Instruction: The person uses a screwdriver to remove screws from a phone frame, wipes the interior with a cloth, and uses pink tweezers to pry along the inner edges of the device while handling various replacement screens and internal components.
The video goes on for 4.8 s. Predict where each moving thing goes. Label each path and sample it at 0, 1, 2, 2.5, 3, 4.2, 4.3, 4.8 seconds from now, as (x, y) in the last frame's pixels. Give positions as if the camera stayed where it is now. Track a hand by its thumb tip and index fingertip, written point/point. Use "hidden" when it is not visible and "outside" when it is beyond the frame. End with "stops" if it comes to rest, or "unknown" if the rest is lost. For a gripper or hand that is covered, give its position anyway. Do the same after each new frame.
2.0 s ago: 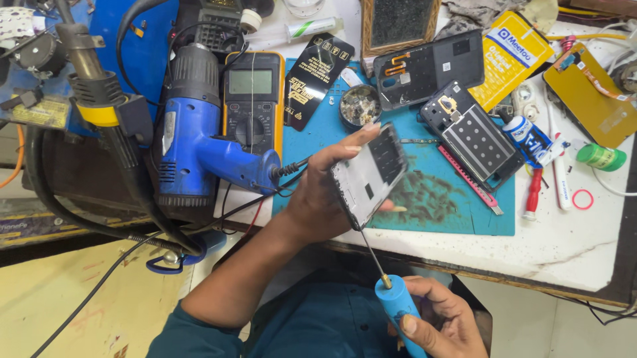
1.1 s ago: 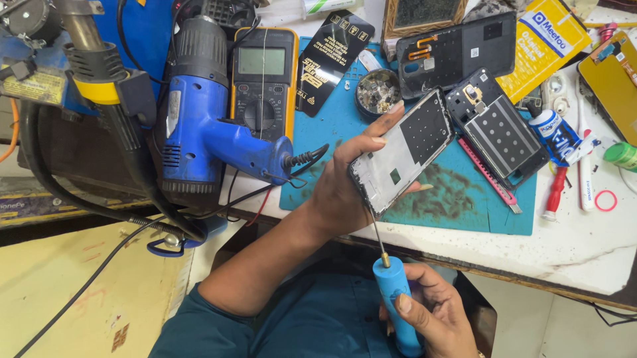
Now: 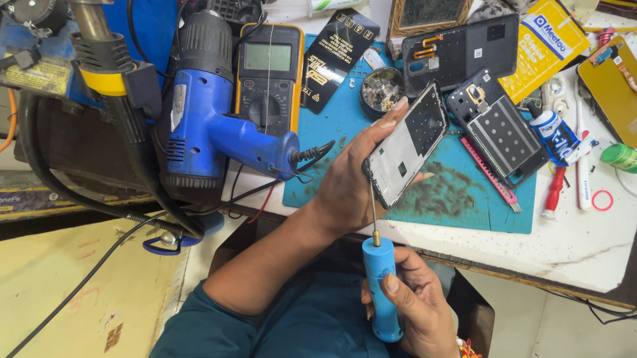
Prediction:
silver and black phone frame: (406, 146) (404, 152) (386, 131) (388, 128) (390, 133) (404, 143) stops
light blue electric screwdriver tool: (381, 281) (413, 265) (420, 274) (402, 275) (392, 270) (392, 258) stops
left hand: (421, 181)/(391, 125) (422, 181)/(394, 157) (322, 111)/(420, 107) (308, 121)/(418, 109) (305, 131)/(420, 119) (344, 123)/(436, 127) (354, 123)/(436, 128) (366, 130)/(433, 117)
right hand: (392, 278)/(375, 259) (427, 261)/(402, 235) (404, 282)/(424, 255) (391, 286)/(404, 261) (384, 277)/(390, 254) (384, 259)/(390, 237) stops

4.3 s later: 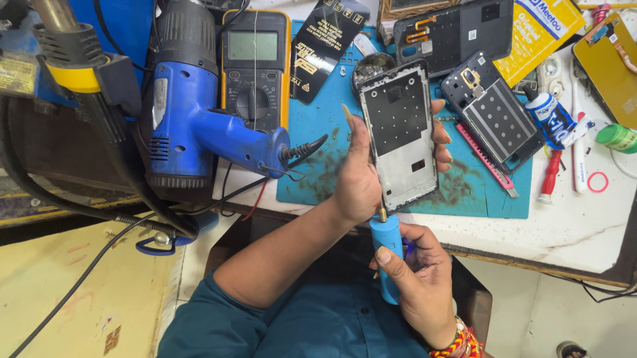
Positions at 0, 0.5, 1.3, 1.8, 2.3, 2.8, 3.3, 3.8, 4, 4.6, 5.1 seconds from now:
silver and black phone frame: (398, 136) (399, 136) (408, 140) (414, 140) (423, 125) (430, 130) (429, 125) (420, 118) (414, 111) (411, 107) (408, 104)
light blue electric screwdriver tool: (388, 252) (386, 250) (391, 253) (425, 285) (408, 278) (410, 270) (392, 269) (387, 273) (385, 273) (379, 275) (376, 275)
left hand: (344, 115)/(430, 116) (357, 122)/(426, 105) (373, 140)/(426, 109) (434, 191)/(395, 103) (435, 181)/(397, 115) (438, 186)/(406, 125) (436, 179)/(406, 124) (437, 165)/(403, 121) (432, 159)/(398, 119) (431, 153)/(396, 117) (427, 151)/(395, 117)
right hand: (380, 253)/(385, 230) (380, 253)/(386, 228) (390, 257)/(392, 231) (417, 299)/(424, 266) (402, 289)/(408, 258) (408, 277)/(410, 252) (391, 273)/(388, 248) (390, 273)/(383, 248) (390, 275)/(380, 249) (393, 273)/(374, 249) (393, 273)/(369, 250)

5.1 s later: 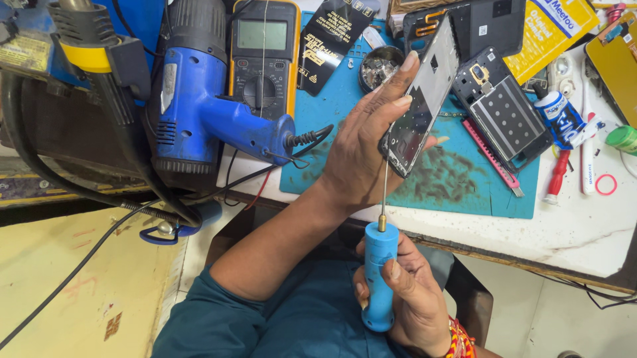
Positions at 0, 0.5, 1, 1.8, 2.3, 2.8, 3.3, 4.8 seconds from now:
silver and black phone frame: (420, 95) (416, 93) (418, 101) (455, 103) (394, 103) (390, 104) (386, 106) (369, 94)
light blue electric screwdriver tool: (379, 268) (377, 271) (409, 262) (484, 192) (422, 241) (403, 251) (400, 241) (406, 250)
left hand: (437, 145)/(407, 107) (434, 138)/(406, 103) (439, 149)/(403, 118) (396, 121)/(376, 67) (322, 74)/(431, 86) (329, 80)/(424, 87) (331, 99)/(413, 86) (310, 92)/(397, 73)
right hand: (397, 266)/(373, 243) (396, 267)/(365, 244) (422, 268)/(393, 230) (447, 188)/(472, 158) (409, 252)/(427, 220) (390, 261)/(409, 234) (386, 253)/(405, 227) (393, 261)/(414, 237)

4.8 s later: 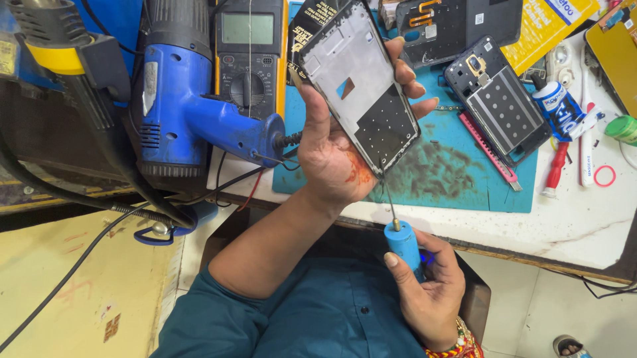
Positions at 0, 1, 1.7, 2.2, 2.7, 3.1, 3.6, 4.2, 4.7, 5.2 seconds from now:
silver and black phone frame: (358, 89) (377, 106) (382, 121) (358, 139) (363, 144) (367, 145) (371, 147) (370, 148) (370, 141) (403, 159)
light blue electric screwdriver tool: (403, 247) (395, 236) (391, 232) (398, 246) (391, 254) (386, 260) (381, 266) (399, 246) (428, 246) (622, 201)
left hand: (296, 90)/(387, 66) (320, 105)/(405, 86) (339, 125)/(409, 89) (330, 151)/(358, 120) (344, 164)/(365, 123) (349, 164)/(372, 126) (349, 161)/(377, 125) (333, 162)/(376, 128) (318, 147)/(373, 125) (412, 223)/(375, 160)
right hand: (390, 258)/(410, 233) (383, 252)/(402, 223) (384, 247)/(401, 216) (391, 259)/(401, 231) (380, 270)/(390, 241) (376, 279)/(387, 245) (372, 288)/(384, 251) (384, 260)/(409, 233) (407, 256)/(434, 236) (590, 217)/(630, 209)

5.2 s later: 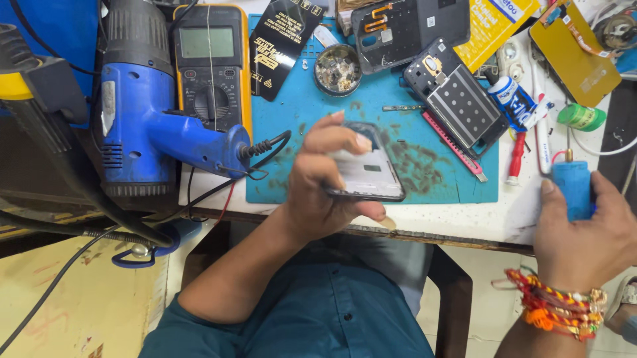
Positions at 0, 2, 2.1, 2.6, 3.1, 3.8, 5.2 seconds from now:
silver and black phone frame: (363, 164) (351, 167) (351, 166) (349, 167) (344, 173) (343, 175) (349, 172)
light blue electric screwdriver tool: (572, 187) hidden (591, 193) stops
small pale yellow cloth: hidden hidden hidden (400, 206) (332, 150) (326, 146) (378, 174)
left hand: (378, 226)/(336, 167) (397, 227)/(381, 210) (397, 226)/(383, 204) (393, 228)/(379, 206) (390, 225)/(375, 213) (387, 226)/(378, 209) (391, 227)/(378, 208)
right hand: (552, 203)/(586, 193) outside (549, 13)/(552, 12) (408, 205)/(411, 189) (336, 135)/(336, 131) (339, 134)/(344, 131) (387, 166)/(391, 163)

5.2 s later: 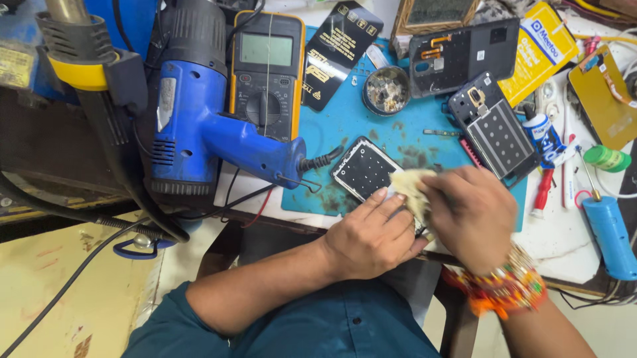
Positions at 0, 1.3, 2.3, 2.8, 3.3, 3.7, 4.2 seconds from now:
silver and black phone frame: (384, 186) (416, 162) (382, 199) (379, 200) (377, 195) (381, 193) (382, 200)
small pale yellow cloth: (412, 191) (506, 228) (491, 219) (472, 185) (475, 179) (428, 209) (430, 211)
left hand: (421, 244)/(409, 224) (431, 225)/(380, 101) (418, 237)/(422, 187) (444, 238)/(447, 169) (407, 233)/(416, 169) (411, 234)/(419, 195) (415, 235)/(425, 195)
right hand: (422, 184)/(426, 182) (488, 210)/(506, 211) (466, 209)/(479, 205) (454, 174)/(467, 172) (490, 157)/(487, 142) (443, 222)/(449, 209) (436, 203)/(446, 207)

